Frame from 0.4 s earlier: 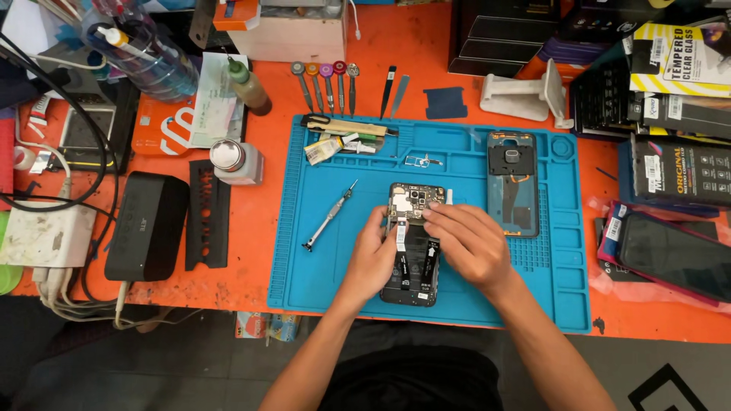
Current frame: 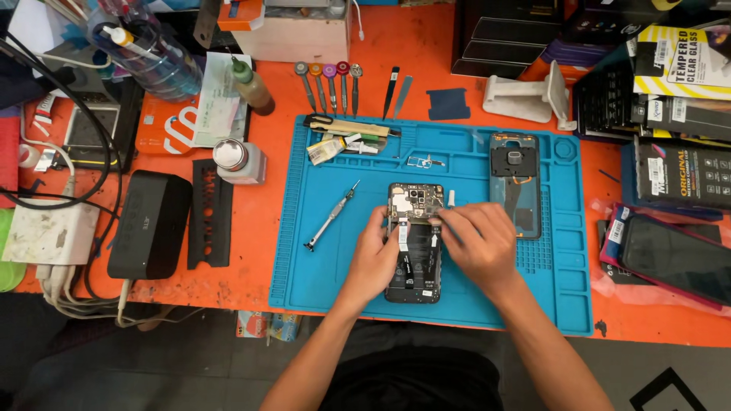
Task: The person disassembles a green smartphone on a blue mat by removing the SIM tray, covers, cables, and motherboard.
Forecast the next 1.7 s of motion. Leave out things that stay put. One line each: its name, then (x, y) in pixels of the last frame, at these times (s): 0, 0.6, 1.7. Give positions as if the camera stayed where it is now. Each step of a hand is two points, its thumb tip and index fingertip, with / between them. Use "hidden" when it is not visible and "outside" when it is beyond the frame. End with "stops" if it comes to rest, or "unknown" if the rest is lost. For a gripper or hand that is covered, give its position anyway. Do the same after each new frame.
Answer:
right hand: (440, 212)/(440, 213) (440, 214)/(447, 194) (442, 217)/(448, 204)

